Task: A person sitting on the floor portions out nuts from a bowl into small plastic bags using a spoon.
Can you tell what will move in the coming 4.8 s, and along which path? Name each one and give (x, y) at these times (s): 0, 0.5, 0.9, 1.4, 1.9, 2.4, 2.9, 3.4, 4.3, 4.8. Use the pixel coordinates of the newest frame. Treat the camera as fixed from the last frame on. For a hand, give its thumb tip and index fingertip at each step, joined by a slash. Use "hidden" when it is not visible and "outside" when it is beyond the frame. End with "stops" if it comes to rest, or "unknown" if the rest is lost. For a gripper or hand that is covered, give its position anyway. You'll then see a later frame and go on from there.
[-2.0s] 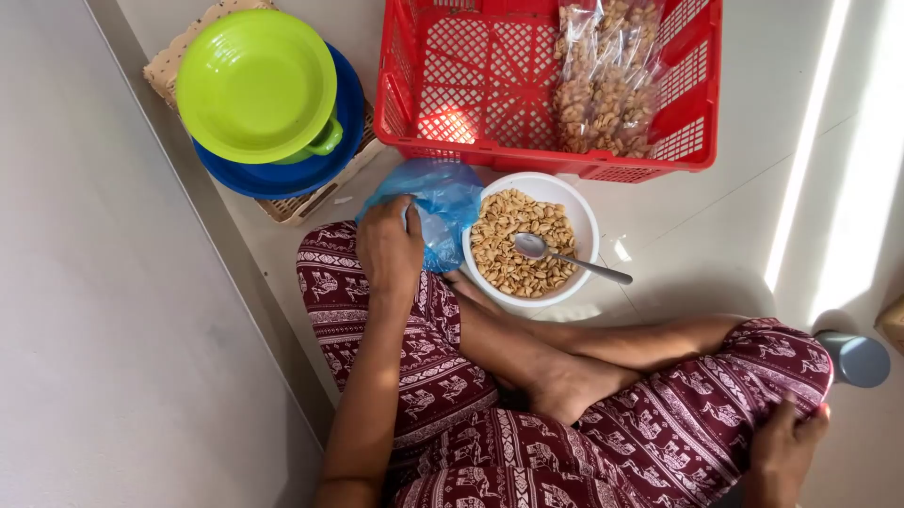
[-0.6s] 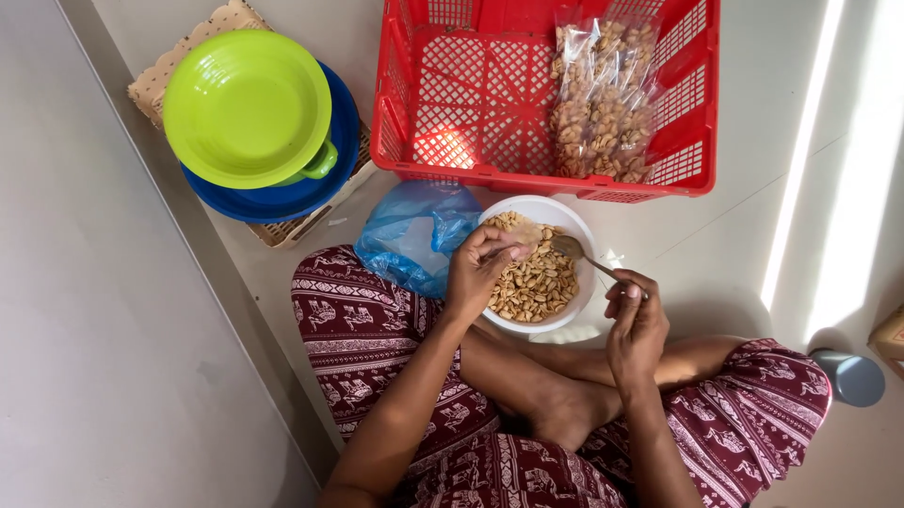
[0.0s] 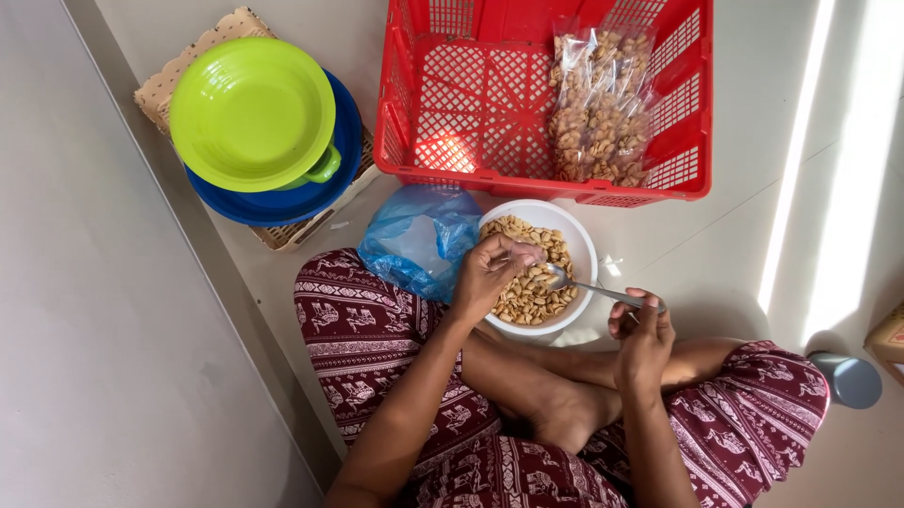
metal spoon: (596, 289) (643, 285) (646, 279) (652, 280) (644, 273) (603, 265) (615, 271) (594, 284) (589, 273) (651, 259)
small clear plastic bag: (527, 257) (541, 267) (545, 281) (549, 285) (547, 284) (546, 282) (550, 293) (545, 292) (498, 235) (540, 261)
left hand: (536, 257)/(533, 253) (541, 269)/(548, 265) (538, 280)/(551, 279) (540, 295)/(547, 287) (542, 295)/(544, 289) (547, 291)/(557, 276) (550, 310)/(557, 284) (549, 307)/(559, 279) (501, 240)/(498, 211) (538, 280)/(544, 257)
right hand: (655, 298)/(632, 290) (734, 300)/(702, 289) (733, 285)/(697, 277) (744, 282)/(708, 279) (732, 263)/(694, 265) (654, 251)/(627, 250) (660, 255)/(641, 277) (641, 266)/(616, 275) (650, 277)/(626, 272) (745, 274)/(710, 267)

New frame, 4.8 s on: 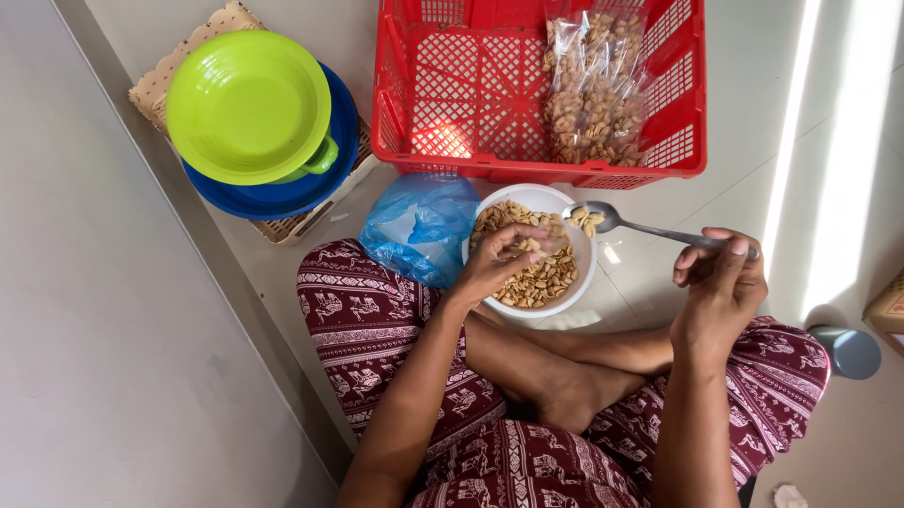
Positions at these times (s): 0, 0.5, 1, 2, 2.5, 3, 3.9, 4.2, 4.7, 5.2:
metal spoon: (650, 230) (607, 247) (608, 251) (636, 244) (637, 232) (649, 232) (584, 266) (585, 246) stops
small clear plastic bag: (540, 241) (539, 254) (536, 254) (530, 229) (536, 236) (534, 236) (519, 243) (529, 254) (529, 256) (545, 264)
left hand: (539, 260)/(543, 238) (541, 267)/(548, 239) (543, 270)/(548, 238) (524, 245)/(526, 210) (535, 258)/(538, 228) (537, 262)/(536, 222) (542, 243)/(539, 232) (552, 256)/(554, 243) (553, 263)/(552, 253) (560, 273)/(560, 257)
right hand: (743, 242)/(708, 237) (663, 244)/(634, 245) (677, 252)/(643, 248) (713, 250)/(684, 240) (722, 245)/(689, 240) (726, 248)/(699, 240) (639, 259)/(646, 253) (591, 251)/(597, 219) (704, 256)/(700, 251) (555, 278)/(564, 255)

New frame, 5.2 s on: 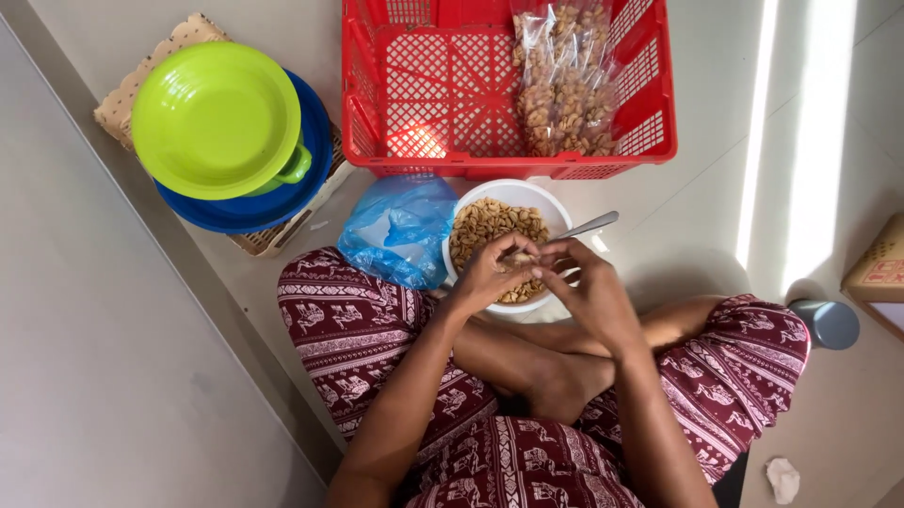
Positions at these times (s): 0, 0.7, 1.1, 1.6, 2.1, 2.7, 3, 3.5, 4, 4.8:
small clear plastic bag: (523, 261) (521, 265) (522, 266) (581, 180) (591, 135) stops
left hand: (538, 268)/(537, 253) (522, 241)/(529, 242) (529, 244)/(534, 241) (495, 220)/(501, 208) (497, 221)/(502, 208) (495, 220)/(499, 205) (495, 223)/(498, 207) (492, 286)/(495, 298) (380, 237)/(382, 222) (395, 250)/(392, 244)
right hand: (532, 274)/(540, 250) (525, 255)/(531, 255) (526, 258)/(536, 251) (595, 176)/(597, 165) (600, 142)/(602, 141) (598, 149)/(593, 146) (615, 131)/(605, 120) (683, 229)/(678, 219) (654, 270)/(646, 259) (646, 272)/(635, 262)

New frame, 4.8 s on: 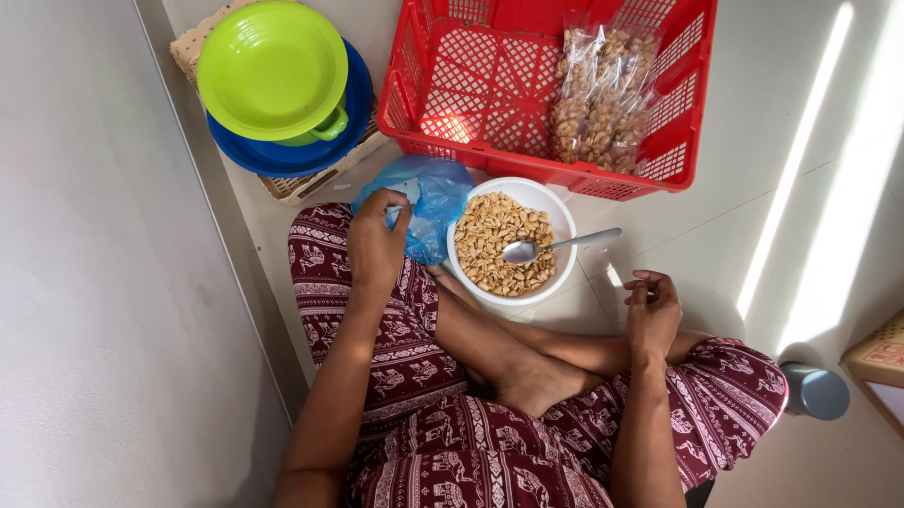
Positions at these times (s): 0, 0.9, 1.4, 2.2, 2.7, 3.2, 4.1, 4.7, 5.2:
small clear plastic bag: (401, 198) (405, 205) (390, 203) (553, 261) (535, 260) (536, 256) (525, 286) (525, 256) (525, 254)
left hand: (407, 207)/(405, 201) (401, 190)/(390, 198) (359, 188)/(358, 175) (544, 274)/(538, 253) (539, 252)/(532, 254) (534, 249)/(533, 251) (516, 287)/(520, 288) (518, 260)/(516, 257) (515, 258)/(518, 253)
right hand: (643, 288)/(635, 276) (641, 288)/(631, 279) (638, 288)/(628, 279) (552, 276)/(548, 275) (533, 283)/(531, 284) (549, 276)/(545, 281) (529, 288)/(535, 288) (518, 258)/(534, 254) (522, 258)/(536, 256)

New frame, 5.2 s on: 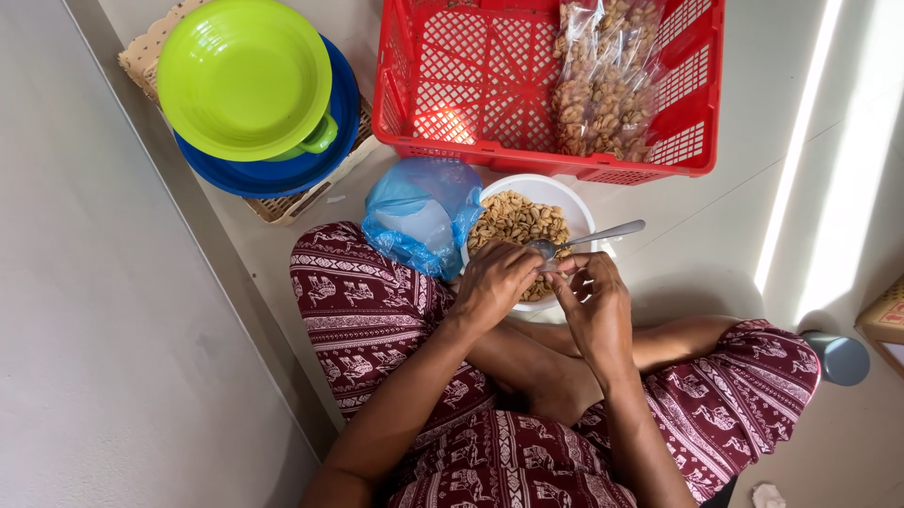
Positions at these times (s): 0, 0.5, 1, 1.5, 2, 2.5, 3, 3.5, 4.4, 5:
metal spoon: (583, 240) (583, 240) (583, 240) (583, 240) (583, 240) (583, 240) (583, 240) (583, 240) (581, 243) (591, 260)
small clear plastic bag: (548, 265) (553, 264) (548, 273) (542, 276) (540, 273) (537, 276) (540, 278) (542, 255) (526, 236) (528, 237)
left hand: (536, 269)/(539, 264) (539, 265)/(539, 264) (540, 276)/(550, 263) (537, 281)/(554, 252) (539, 277)/(559, 248) (544, 288)/(559, 254) (544, 287)/(559, 256) (543, 269)/(551, 240) (529, 252)/(531, 220) (527, 258)/(529, 227)
right hand: (548, 273)/(563, 268) (556, 271)/(568, 266) (541, 275)/(556, 277) (526, 290)/(530, 285) (541, 283)/(531, 275) (538, 279)/(535, 276) (539, 282)/(539, 276) (655, 238)/(665, 234) (618, 248)/(594, 244) (638, 251)/(612, 254)

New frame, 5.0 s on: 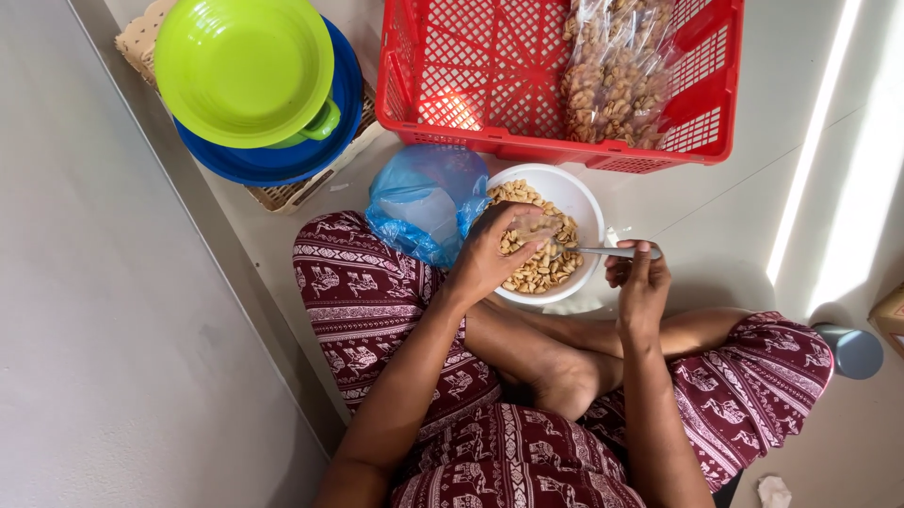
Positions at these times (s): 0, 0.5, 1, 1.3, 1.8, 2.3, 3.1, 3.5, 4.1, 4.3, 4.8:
metal spoon: (599, 251) (663, 241) (645, 226) (621, 233) (619, 244) (592, 251) (624, 258) (613, 255) (591, 249) (585, 250) (679, 235)
small clear plastic bag: (535, 229) (541, 234) (536, 238) (539, 238) (536, 239) (539, 243) (548, 248) (550, 249) (536, 220) stops
left hand: (534, 250)/(537, 218) (543, 257)/(544, 219) (542, 258)/(539, 219) (546, 259)/(541, 219) (547, 252)/(545, 219) (556, 261)/(551, 226) (556, 267)/(562, 226) (555, 266)/(559, 232) (543, 242)/(539, 206) (542, 235)/(535, 198) (546, 241)/(541, 204)
right hand: (649, 243)/(621, 246) (753, 240)/(715, 239) (728, 207)/(686, 215) (664, 230)/(650, 229) (654, 249)/(639, 244) (626, 254)/(613, 253) (670, 258)/(647, 256) (661, 256)/(637, 256) (628, 246)/(608, 246) (628, 245)/(605, 246) (771, 251)/(732, 239)

